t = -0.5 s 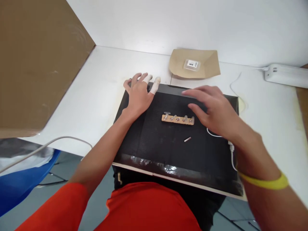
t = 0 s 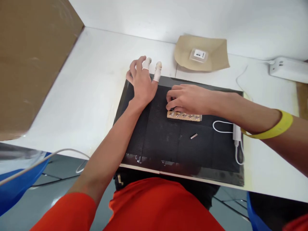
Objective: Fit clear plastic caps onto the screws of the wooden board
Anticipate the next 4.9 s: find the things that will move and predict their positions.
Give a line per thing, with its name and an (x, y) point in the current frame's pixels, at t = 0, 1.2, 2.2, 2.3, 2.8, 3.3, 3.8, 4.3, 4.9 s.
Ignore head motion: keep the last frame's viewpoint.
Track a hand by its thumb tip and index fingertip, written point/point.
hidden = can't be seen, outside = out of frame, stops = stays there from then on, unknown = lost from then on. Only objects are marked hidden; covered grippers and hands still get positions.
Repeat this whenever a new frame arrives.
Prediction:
left hand: (159, 66)/(154, 60) (156, 71)/(153, 63) (154, 74)/(151, 63) (156, 74)/(152, 63) stops
right hand: (174, 108)/(169, 111) (197, 116)/(189, 116) (191, 121)/(197, 93) (191, 120)/(207, 85) (186, 117)/(203, 81) (186, 117)/(200, 82) (182, 118)/(193, 82) (177, 115)/(191, 85) (178, 113)/(194, 81)

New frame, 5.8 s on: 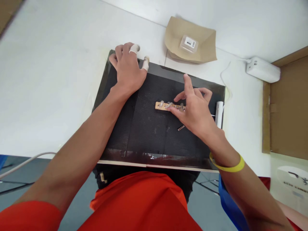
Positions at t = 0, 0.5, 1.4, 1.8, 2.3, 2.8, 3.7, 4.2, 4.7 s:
clear plastic cap: (174, 105) (174, 105) (174, 105) (173, 101) (174, 97) (196, 88) (201, 121) (181, 108) (180, 106)
left hand: (144, 61)/(143, 50) (149, 63)/(147, 46) (151, 59)/(140, 50) (149, 59)/(138, 49) (150, 58)/(141, 50) (175, 85)/(181, 69) (188, 120)/(198, 114) (174, 109)/(175, 105) (172, 107)/(176, 104)
right hand: (171, 105)/(182, 71) (185, 96)/(172, 87) (186, 95)/(176, 102) (176, 97)/(170, 101) (175, 94)/(173, 100) (196, 86)/(192, 86) (192, 115)/(186, 116) (214, 119)/(206, 126) (207, 129)/(199, 130)

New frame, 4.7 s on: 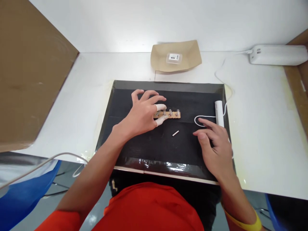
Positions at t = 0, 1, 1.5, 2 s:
left hand: (162, 114)/(166, 112) (142, 107)/(149, 85) (10, 132)/(124, 95) unknown
right hand: (199, 132)/(194, 134) (207, 139)/(188, 135) (231, 166)/(155, 180) unknown

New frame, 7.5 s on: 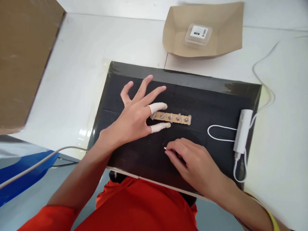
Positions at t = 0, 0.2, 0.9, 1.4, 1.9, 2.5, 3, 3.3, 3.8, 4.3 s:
left hand: (164, 121)/(165, 112) (162, 123)/(163, 109) (157, 120)/(157, 109) (158, 119)/(156, 112) (159, 119)/(155, 111) (160, 121)/(157, 110) (160, 120)/(157, 112) (160, 120)/(156, 111) (160, 121)/(157, 111) (169, 133)/(169, 106)

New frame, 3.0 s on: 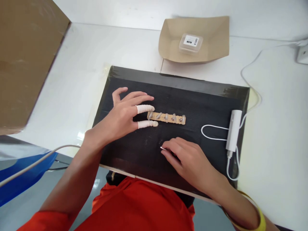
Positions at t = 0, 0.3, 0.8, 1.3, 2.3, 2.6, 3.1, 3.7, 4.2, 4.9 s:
clear plastic cap: (174, 117) (174, 117) (174, 117) (174, 117) (174, 117) (174, 117) (174, 117) (174, 117) (174, 117) (174, 138)
left hand: (156, 120)/(153, 112) (156, 120)/(153, 112) (156, 121)/(153, 112) (164, 132)/(164, 107) (178, 122)/(174, 118) (180, 126)/(175, 118) (178, 125)/(175, 117) (154, 114)/(158, 97) (133, 115)/(130, 103) (135, 120)/(133, 109)
right hand: (163, 150)/(163, 151) (164, 149)/(163, 150) (164, 150)/(163, 150) (164, 149)/(163, 149) (163, 149)/(162, 148) (163, 149)/(163, 148) (163, 150)/(162, 149) (167, 151)/(167, 153) (179, 132)/(182, 131) (186, 142)/(177, 136)

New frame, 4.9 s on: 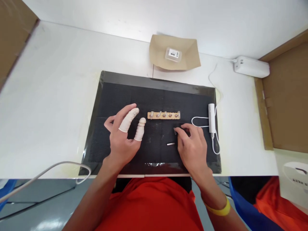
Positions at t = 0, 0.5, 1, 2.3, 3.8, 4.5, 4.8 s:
clear plastic cap: (175, 131) (175, 132) (175, 131) (185, 132) (181, 135) (180, 131) (173, 119)
right hand: (184, 133)/(175, 130) (178, 134)/(174, 127) (175, 133)/(177, 126) (192, 131)/(188, 126) (181, 138)/(181, 132) (179, 134)/(180, 127) (172, 121)/(173, 115)

